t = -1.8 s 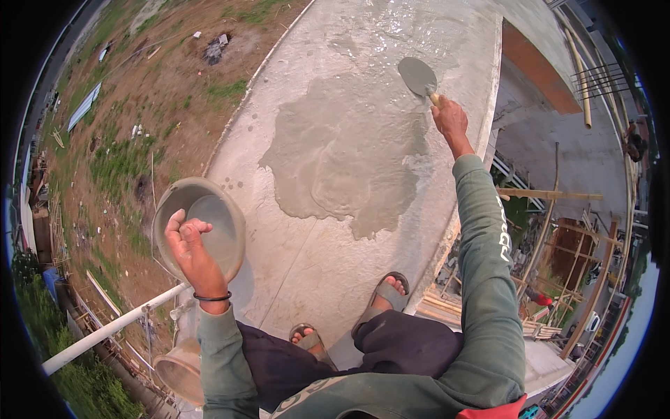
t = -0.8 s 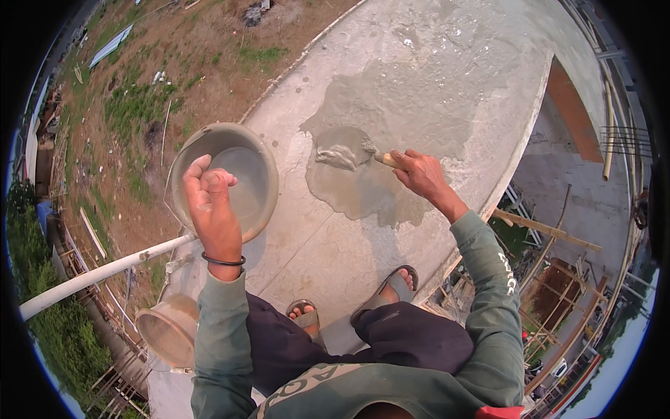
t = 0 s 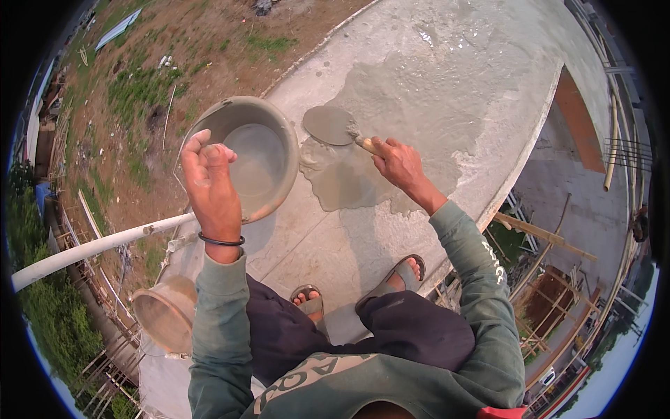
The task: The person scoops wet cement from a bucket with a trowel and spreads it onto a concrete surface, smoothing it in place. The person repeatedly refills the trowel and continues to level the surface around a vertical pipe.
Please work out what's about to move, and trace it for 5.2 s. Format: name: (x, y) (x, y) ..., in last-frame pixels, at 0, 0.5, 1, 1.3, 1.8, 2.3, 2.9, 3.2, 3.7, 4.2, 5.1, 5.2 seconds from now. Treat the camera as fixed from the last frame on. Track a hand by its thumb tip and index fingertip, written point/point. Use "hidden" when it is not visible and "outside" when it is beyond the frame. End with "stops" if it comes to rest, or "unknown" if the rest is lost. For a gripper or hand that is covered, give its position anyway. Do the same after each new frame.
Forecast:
oval trowel with wooden handle: (338, 129) (365, 111) (379, 134) (424, 119) (462, 126) (437, 170) (475, 184) (431, 197) (415, 227) (421, 229) (439, 203) (456, 183)
left hand: (213, 144)/(211, 132) (214, 143)/(213, 131) (242, 131)/(238, 120) (249, 127)/(244, 118) (270, 121)/(263, 112) (292, 118)/(284, 108) (352, 124)/(340, 111) (398, 144)/(382, 125) (462, 192)/(445, 168) (424, 160)/(408, 143) (444, 183)/(425, 158) (415, 184)/(399, 156)
right hand: (377, 158)/(374, 142) (402, 144)/(399, 131) (421, 166)/(419, 150) (450, 158)/(452, 143) (469, 167)/(475, 153) (457, 214)/(463, 198) (472, 226)/(482, 214) (440, 245)/(449, 231) (452, 248)/(451, 234) (444, 268)/(448, 253) (456, 243)/(463, 231) (460, 225)/(468, 213)

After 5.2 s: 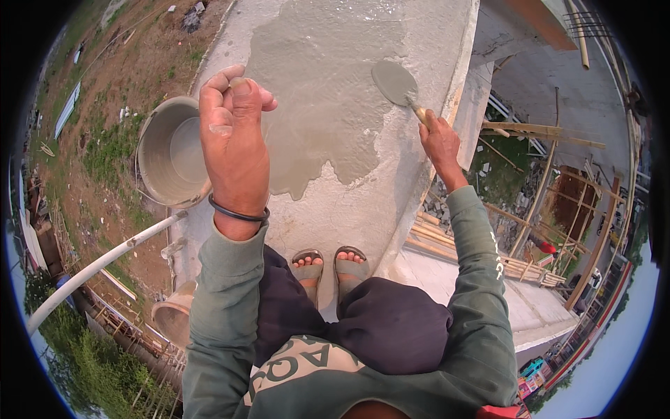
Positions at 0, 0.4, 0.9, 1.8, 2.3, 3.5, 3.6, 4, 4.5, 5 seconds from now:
oval trowel with wooden handle: (399, 89) (316, 146) (287, 127) (246, 187) (203, 189) (228, 171) (229, 164) (226, 184) (303, 108) (205, 167)
gray cement bucket: (180, 152) (180, 152) (180, 154) (238, 290) stops
left hand: (241, 80)/(243, 71) (111, 214)/(124, 207) (175, 189)/(189, 185) (262, 320)/(257, 309) (272, 321)/(264, 311) (273, 319)/(264, 312) stops
right hand: (422, 129)/(426, 114) (367, 151)/(357, 134) (336, 135)/(325, 119) (289, 185)/(279, 173) (239, 183)/(228, 175) (267, 168)/(261, 154) (268, 168)/(263, 154) (260, 188)/(257, 176) (328, 133)/(335, 122) (240, 173)/(234, 161)

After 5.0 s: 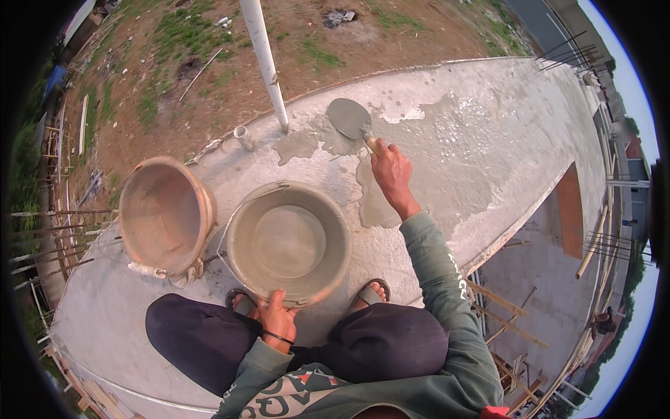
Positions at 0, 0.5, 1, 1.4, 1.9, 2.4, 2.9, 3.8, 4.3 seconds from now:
oval trowel with wooden handle: (354, 123) (382, 130) (352, 161) (334, 113) (339, 140) (321, 157) (412, 146) (374, 185) (438, 183)
right hand: (375, 156)/(378, 144) (399, 162)/(405, 153) (375, 195)/(378, 185) (357, 143)/(362, 132) (361, 173)/(365, 159) (348, 187)/(351, 175) (426, 180)/(433, 174) (410, 213)/(410, 199) (453, 218)/(457, 208)

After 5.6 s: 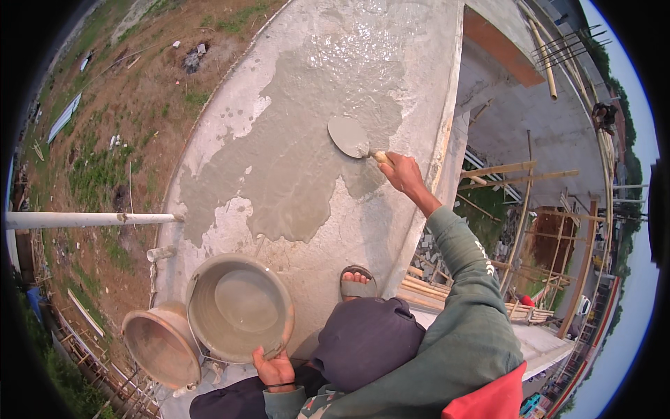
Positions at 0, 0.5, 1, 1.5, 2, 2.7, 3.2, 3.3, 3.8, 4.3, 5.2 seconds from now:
oval trowel with wooden handle: (354, 140) (385, 111) (360, 95) (402, 65) (310, 186) (285, 165) (312, 200) (320, 197) (329, 202) (311, 254) (344, 222)
gray cement bucket: (241, 309) (240, 308) (239, 305) (238, 303) (234, 299) (220, 312) (204, 301) (209, 292) (240, 260) (213, 287) (124, 374)
left hand: (257, 347)/(256, 335) (255, 347)/(255, 335) (252, 350)/(254, 338) (250, 357)/(256, 346) (248, 355)/(245, 343) (242, 352)/(239, 338) (226, 335)/(212, 319) (226, 326)/(211, 308) (229, 289)/(200, 265) (188, 317)/(187, 302) (138, 388)/(136, 367)
right hand: (381, 165)/(385, 160) (402, 134)/(408, 132) (391, 106)/(395, 105) (411, 73)/(418, 79) (355, 175)/(349, 163) (331, 181)/(328, 165) (353, 229)/(352, 212) (358, 230)/(359, 212) (359, 241)/(363, 225) (347, 273)/(350, 262) (373, 246)/(379, 238)

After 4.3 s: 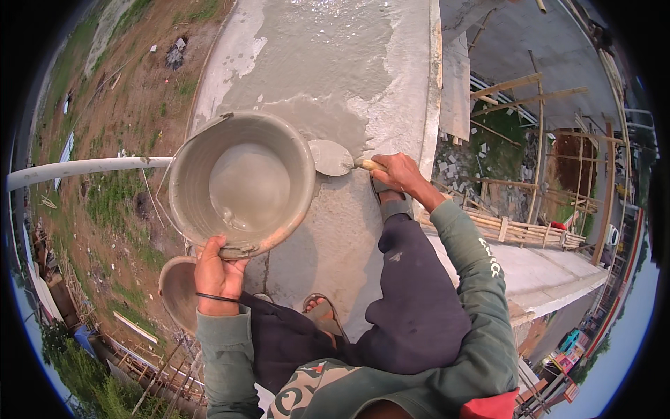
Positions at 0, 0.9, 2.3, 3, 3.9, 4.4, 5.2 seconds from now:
oval trowel with wooden handle: (336, 159) (362, 127) (357, 121) (362, 85) (254, 143) (238, 153) (280, 144)
gray cement bucket: (242, 184) (160, 288) (239, 406) (227, 390) stops
orange plastic bucket: (180, 290) (180, 290) (180, 290) (180, 290) (185, 299) (187, 298) (191, 298)
left hand: (221, 236)/(218, 225) (172, 332)/(171, 310) (288, 408)/(287, 401) (267, 388)/(290, 372) (226, 340)/(238, 323) (226, 339)/(242, 324) (224, 332)/(247, 324)
right hand: (375, 171)/(375, 161) (395, 142)/(399, 136) (381, 136)/(394, 132) (377, 103)/(386, 105) (283, 158)/(288, 148) (275, 148)/(269, 138) (312, 164)/(317, 155)

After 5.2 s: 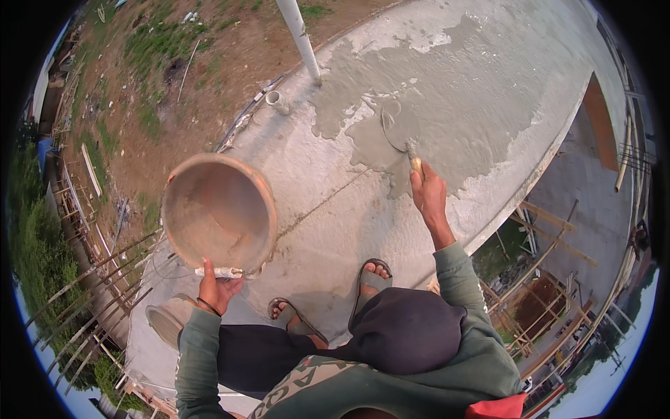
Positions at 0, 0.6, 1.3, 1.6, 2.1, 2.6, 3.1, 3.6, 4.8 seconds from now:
oval trowel with wooden handle: (399, 131) (365, 110) (366, 140) (411, 133) (441, 154) (405, 170) (440, 177) (491, 177) (347, 207)
orange plastic bucket: (220, 215) (220, 209) (221, 210) (220, 209) (219, 209) (215, 210) (212, 211) (211, 210) (240, 242)
left hand: (202, 257)/(228, 261) (203, 255)/(223, 254) (203, 254)/(222, 256) (202, 254)/(222, 256) (200, 255)/(215, 253) (197, 255)/(211, 251) (197, 254)/(210, 252) (194, 254)/(209, 251) (205, 252)/(203, 231)
right hand: (414, 171)/(419, 167) (396, 145)/(397, 131) (412, 163)/(411, 148) (432, 173)/(437, 159) (454, 195)/(457, 187) (432, 212)/(435, 198) (453, 223)/(458, 212) (491, 210)/(497, 207) (369, 241)/(379, 235)

